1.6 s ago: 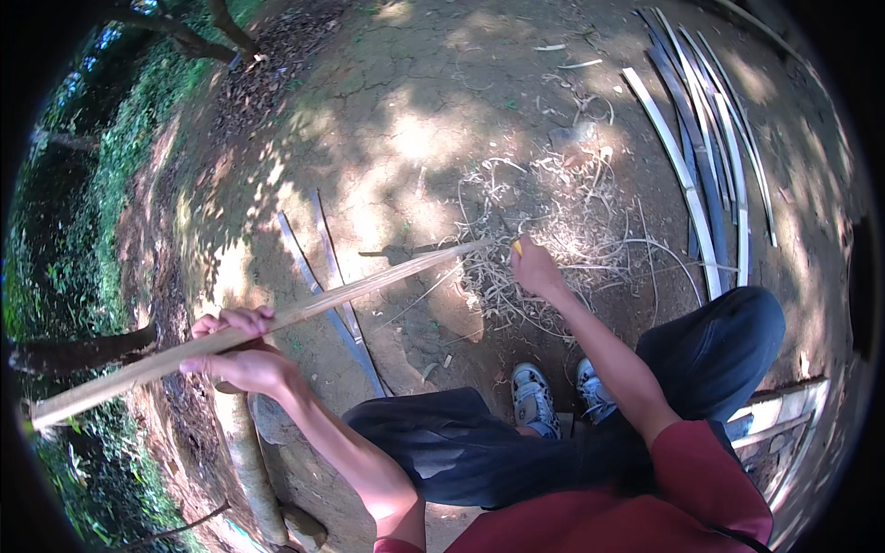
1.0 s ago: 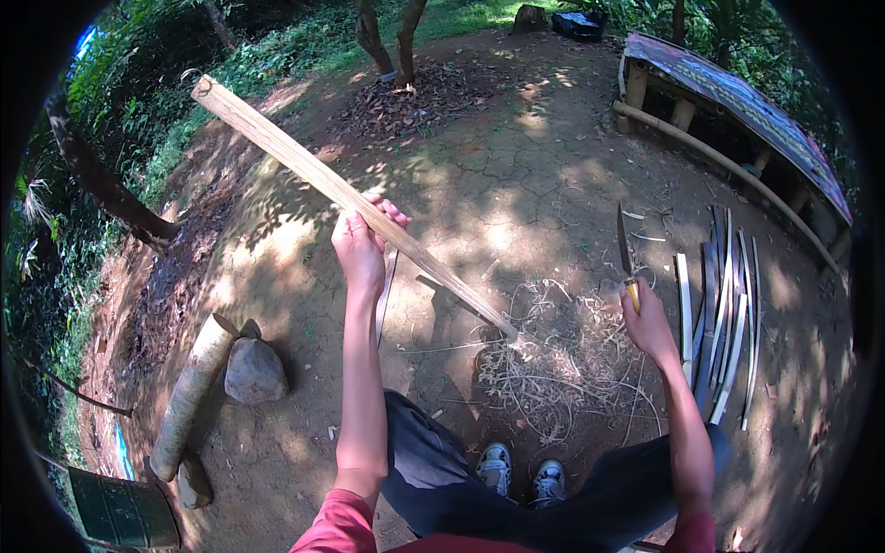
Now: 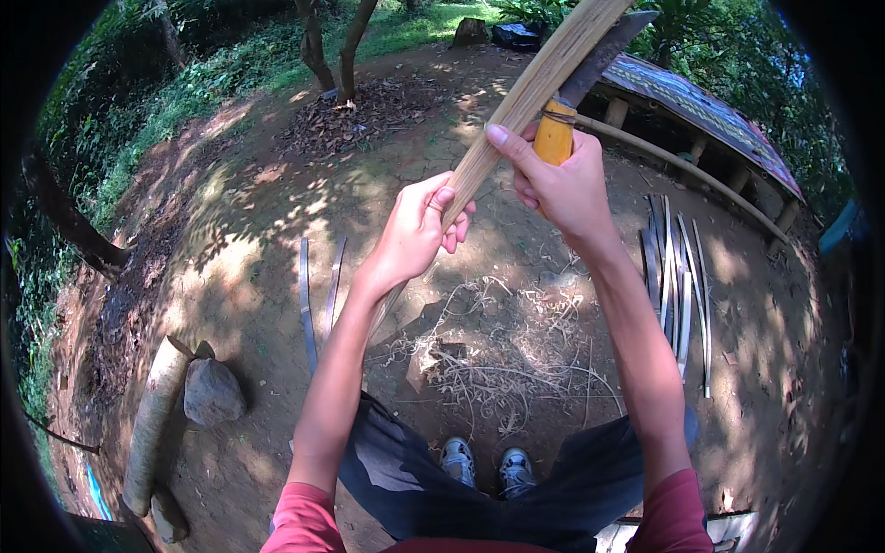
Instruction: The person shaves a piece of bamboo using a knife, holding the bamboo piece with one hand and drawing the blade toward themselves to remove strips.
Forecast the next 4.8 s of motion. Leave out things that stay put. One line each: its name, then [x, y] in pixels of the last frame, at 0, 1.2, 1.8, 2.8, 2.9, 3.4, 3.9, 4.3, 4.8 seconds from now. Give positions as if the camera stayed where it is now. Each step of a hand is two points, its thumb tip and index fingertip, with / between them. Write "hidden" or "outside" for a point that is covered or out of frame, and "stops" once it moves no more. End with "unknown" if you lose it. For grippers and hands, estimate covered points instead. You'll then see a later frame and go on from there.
long pale bamboo slat: [467, 177] [543, 274] [478, 285] [423, 330] [425, 330] [431, 330] [437, 324] [448, 327] [452, 327]
knife with yellow handle: [570, 97] [638, 234] [649, 275] [489, 346] [471, 344] [462, 344] [471, 341] [481, 343] [491, 343]
left hand: [450, 185]/[470, 205] [442, 274]/[464, 295] [330, 284]/[345, 295] [352, 297]/[366, 329] [352, 301]/[367, 331] [357, 295]/[372, 329] [367, 284]/[378, 319] [383, 288]/[393, 323] [385, 291]/[401, 316]
right hand: [498, 133]/[504, 148] [599, 230]/[602, 246] [622, 261]/[620, 270] [489, 364]/[498, 364] [479, 371]/[488, 369] [470, 377]/[479, 372] [474, 367]/[484, 361] [484, 373]/[493, 368] [496, 370]/[505, 366]

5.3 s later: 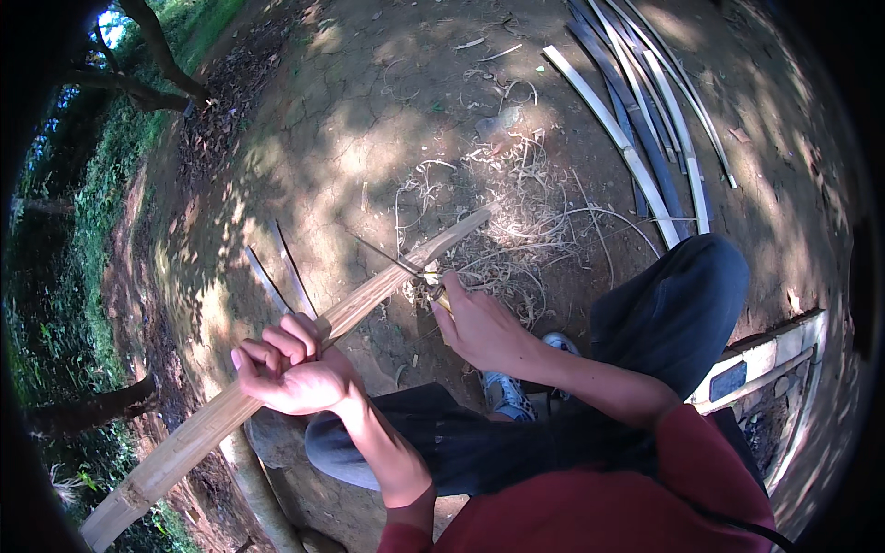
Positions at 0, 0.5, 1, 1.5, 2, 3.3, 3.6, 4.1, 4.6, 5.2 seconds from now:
long pale bamboo slat: [332, 326] [343, 320] [344, 328] [354, 328] [339, 328] [328, 345] [316, 341] [326, 333] [318, 332] [304, 328]
knife with yellow handle: [419, 275] [441, 258] [424, 275] [455, 261] [452, 257] [444, 263] [422, 276] [478, 254] [466, 256] [452, 257]
left hand: [235, 353]/[274, 369] [246, 348]/[285, 370] [246, 358]/[287, 377] [259, 365]/[300, 384] [250, 361]/[288, 379] [219, 382]/[263, 398] [210, 367]/[255, 384] [210, 354]/[260, 381] [209, 354]/[255, 380] [196, 348]/[235, 371]
right hand: [445, 310]/[458, 298] [461, 287]/[472, 268] [449, 308]/[458, 289] [470, 288]/[480, 277] [466, 287]/[476, 274] [457, 288]/[467, 280] [444, 302]/[455, 288] [484, 279]/[491, 270] [476, 273]/[484, 267] [463, 278]/[472, 270]

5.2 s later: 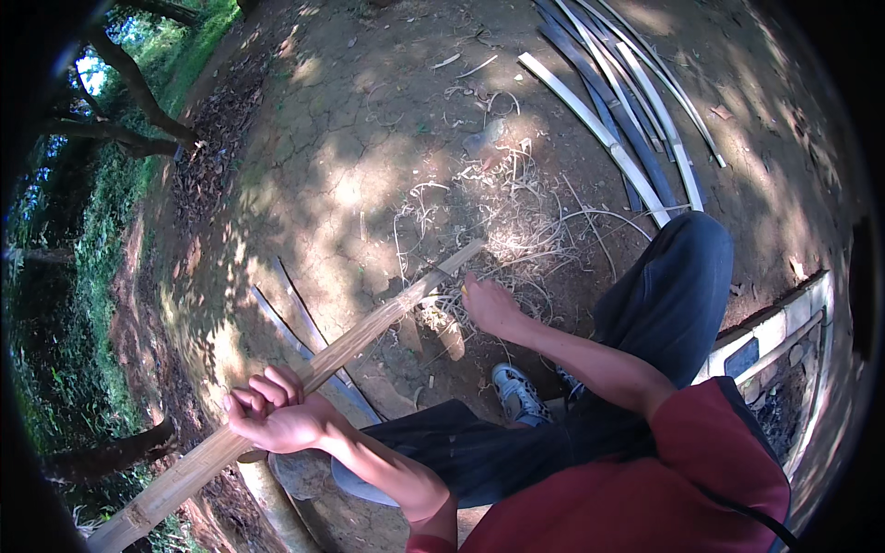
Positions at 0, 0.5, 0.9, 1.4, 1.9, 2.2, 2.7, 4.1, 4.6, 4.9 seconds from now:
long pale bamboo slat: [321, 368] [336, 378] [327, 371] [313, 368] [313, 338] [315, 312] [318, 310] [309, 344] [309, 346] [314, 328]
knife with yellow handle: [454, 278] [446, 285] [469, 272] [455, 301] [458, 287] [458, 285] [450, 294] [432, 309] [466, 289] [462, 287]
left hand: [221, 398]/[260, 415] [237, 405]/[278, 424] [221, 397]/[267, 419] [188, 403]/[232, 413] [177, 364]/[217, 397] [171, 329]/[209, 361] [169, 320]/[208, 357] [169, 373]/[192, 369] [165, 372]/[172, 356] [174, 350]/[200, 350]
right hand: [467, 297]/[475, 289] [462, 302]/[470, 293] [481, 288]/[487, 280] [465, 316]/[473, 309] [472, 303]/[477, 297] [468, 302]/[473, 296] [465, 311]/[472, 303] [456, 325]/[461, 316] [475, 306]/[480, 300] [468, 300]/[476, 294]

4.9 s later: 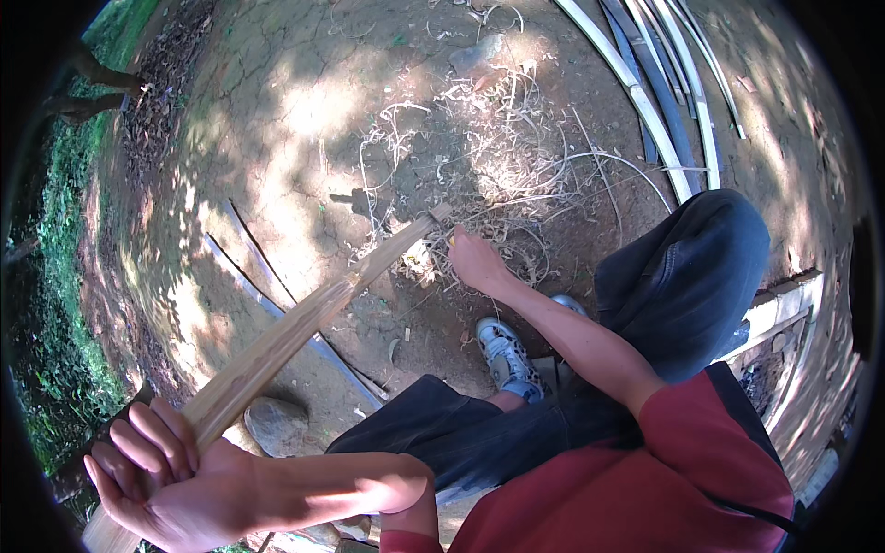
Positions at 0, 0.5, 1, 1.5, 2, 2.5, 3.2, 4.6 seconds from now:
long pale bamboo slat: [256, 365] [250, 360] [255, 348] [249, 364] [226, 369] [234, 372] [258, 351] [257, 342]
knife with yellow handle: [444, 232] [439, 235] [429, 249] [443, 236] [426, 251] [406, 250] [417, 247] [425, 229]
left hand: [102, 464]/[126, 458] [98, 445]/[134, 462] [101, 450]/[95, 424] [121, 467]/[131, 424] [168, 363]/[217, 378] [178, 370]/[215, 380] [178, 380]/[221, 399] [172, 369]/[207, 381]
right hand: [452, 249]/[460, 241] [450, 258]/[462, 246] [448, 269]/[456, 257] [449, 260]/[459, 257] [439, 273]/[446, 264] [415, 274]/[422, 260] [426, 270]/[435, 262] [432, 245]/[440, 236]

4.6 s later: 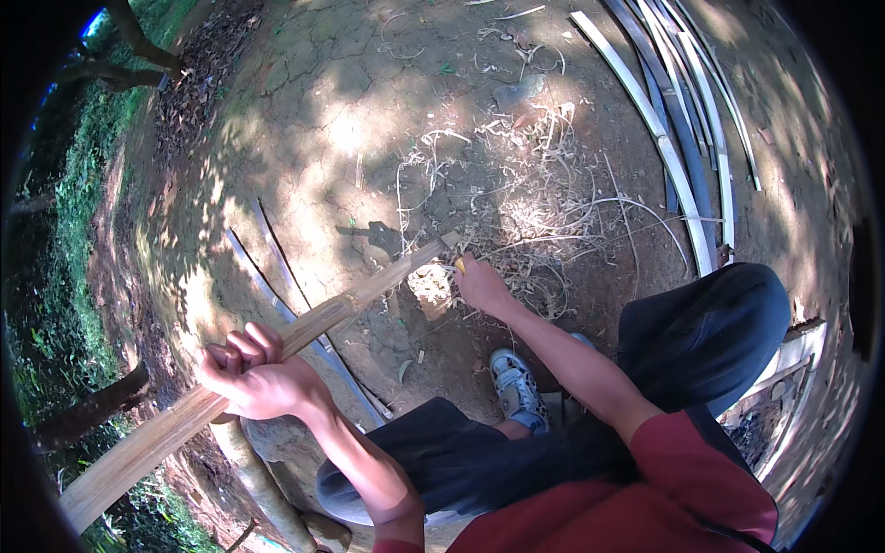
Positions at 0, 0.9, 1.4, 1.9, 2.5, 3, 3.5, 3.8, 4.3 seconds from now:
long pale bamboo slat: [290, 339] [259, 365] [284, 399] [286, 396] [289, 397] [293, 393] [303, 392] [310, 390] [320, 397]
knife with yellow handle: [454, 254] [464, 250] [469, 285] [451, 287] [451, 293] [464, 285] [475, 286] [476, 283] [454, 300]
left hand: [196, 351]/[232, 370] [200, 345]/[239, 365] [220, 383]/[262, 401] [218, 391]/[257, 406] [223, 390]/[261, 405] [222, 394]/[252, 391] [224, 394]/[263, 394] [230, 398]/[269, 399] [239, 407]/[265, 399]
right hand: [459, 271]/[467, 263] [481, 271]/[486, 256] [481, 314]/[489, 301] [464, 309]/[470, 293] [465, 315]/[468, 296] [471, 309]/[478, 292] [486, 307]/[491, 295] [482, 304]/[490, 294] [470, 326]/[476, 311]

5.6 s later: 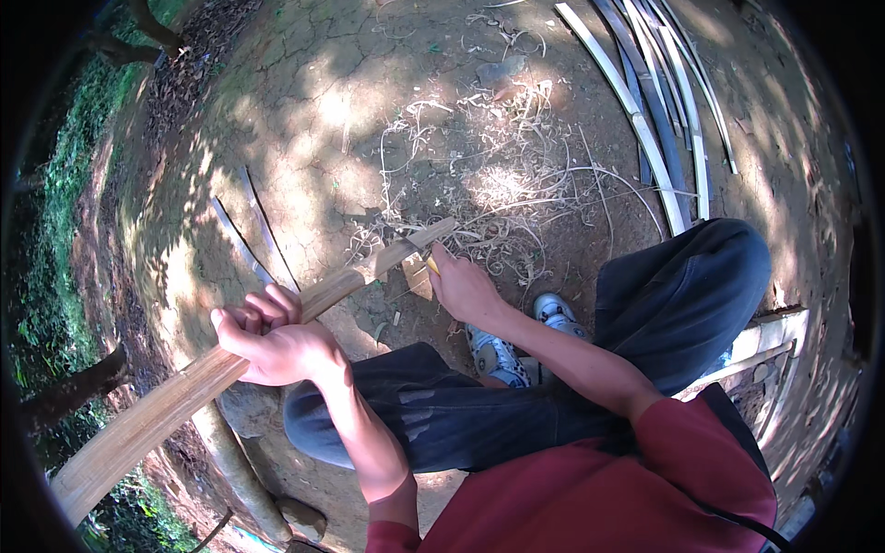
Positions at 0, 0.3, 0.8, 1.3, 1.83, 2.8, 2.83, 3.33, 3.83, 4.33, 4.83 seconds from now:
long pale bamboo slat: [293, 312] [294, 311] [290, 312] [303, 312] [314, 314] [307, 311] [309, 309] [312, 318] [288, 303] [303, 303] [295, 302]
knife with yellow handle: [422, 253] [432, 246] [427, 242] [437, 242] [450, 238] [443, 241] [440, 242] [477, 237] [424, 246] [458, 239] [386, 265]
left hand: [213, 309]/[251, 334] [216, 311]/[244, 312] [220, 310]/[246, 310] [229, 308]/[257, 309] [238, 308]/[288, 343] [226, 304]/[279, 336] [226, 304]/[280, 336] [233, 312]/[281, 332] [209, 297]/[246, 330] [237, 296]/[270, 333] [218, 299]/[255, 332]
right hand: [441, 271]/[450, 255] [442, 268]/[452, 255] [441, 267]/[449, 249] [455, 261]/[462, 251] [458, 255]/[464, 243] [455, 259]/[461, 250] [453, 261]/[458, 251] [475, 250]/[480, 244] [443, 267]/[448, 253] [468, 259]/[474, 250] [405, 292]/[410, 268]

